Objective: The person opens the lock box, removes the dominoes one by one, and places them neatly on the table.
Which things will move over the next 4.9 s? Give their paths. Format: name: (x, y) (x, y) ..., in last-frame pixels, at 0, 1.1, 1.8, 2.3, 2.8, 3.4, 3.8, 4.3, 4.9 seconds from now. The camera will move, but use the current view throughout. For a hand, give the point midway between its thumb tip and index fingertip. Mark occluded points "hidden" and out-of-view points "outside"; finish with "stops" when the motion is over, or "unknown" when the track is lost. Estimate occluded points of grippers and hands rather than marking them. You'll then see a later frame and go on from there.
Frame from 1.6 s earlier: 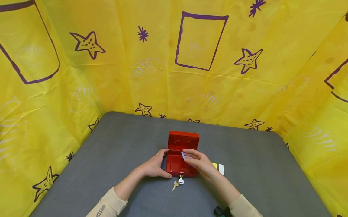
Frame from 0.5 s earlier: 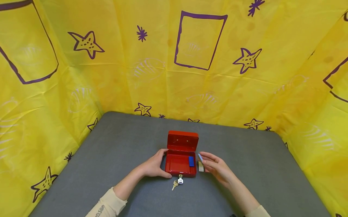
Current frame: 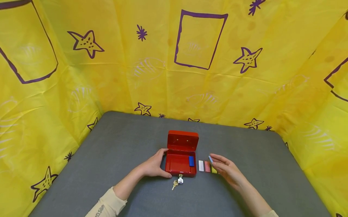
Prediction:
light blue domino: (210, 159) (226, 165) (227, 169) stops
right hand: (211, 160) (226, 166) (225, 170) (224, 171) (225, 172) (221, 166) (213, 164) (203, 163) (192, 162)

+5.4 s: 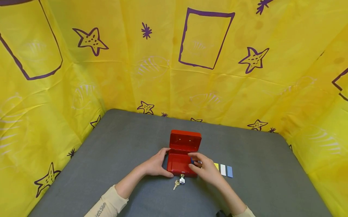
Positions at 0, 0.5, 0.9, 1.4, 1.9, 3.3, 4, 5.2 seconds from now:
dark blue domino: (192, 161) hidden hidden hidden hidden (177, 163) stops
right hand: (187, 162) (184, 161) (183, 161) (179, 163) (177, 163) (170, 163) stops

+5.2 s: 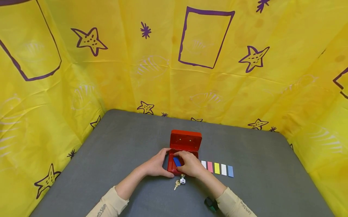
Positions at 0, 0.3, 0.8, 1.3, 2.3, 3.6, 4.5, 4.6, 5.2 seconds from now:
dark blue domino: (177, 162) (177, 162) (177, 162) (177, 161) (179, 160) (194, 159) (208, 162) (211, 162) (223, 164)
right hand: (172, 164) (172, 163) (172, 163) (173, 162) (176, 161) (193, 159) (208, 162) (210, 163) (223, 166)

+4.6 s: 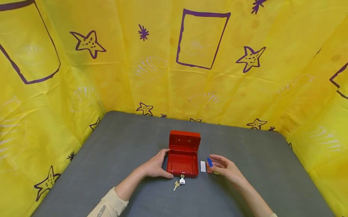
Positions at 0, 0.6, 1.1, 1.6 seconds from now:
dark blue domino: (210, 162) (222, 164) (231, 167) (237, 169)
right hand: (209, 163) (222, 165) (230, 167) (235, 170)

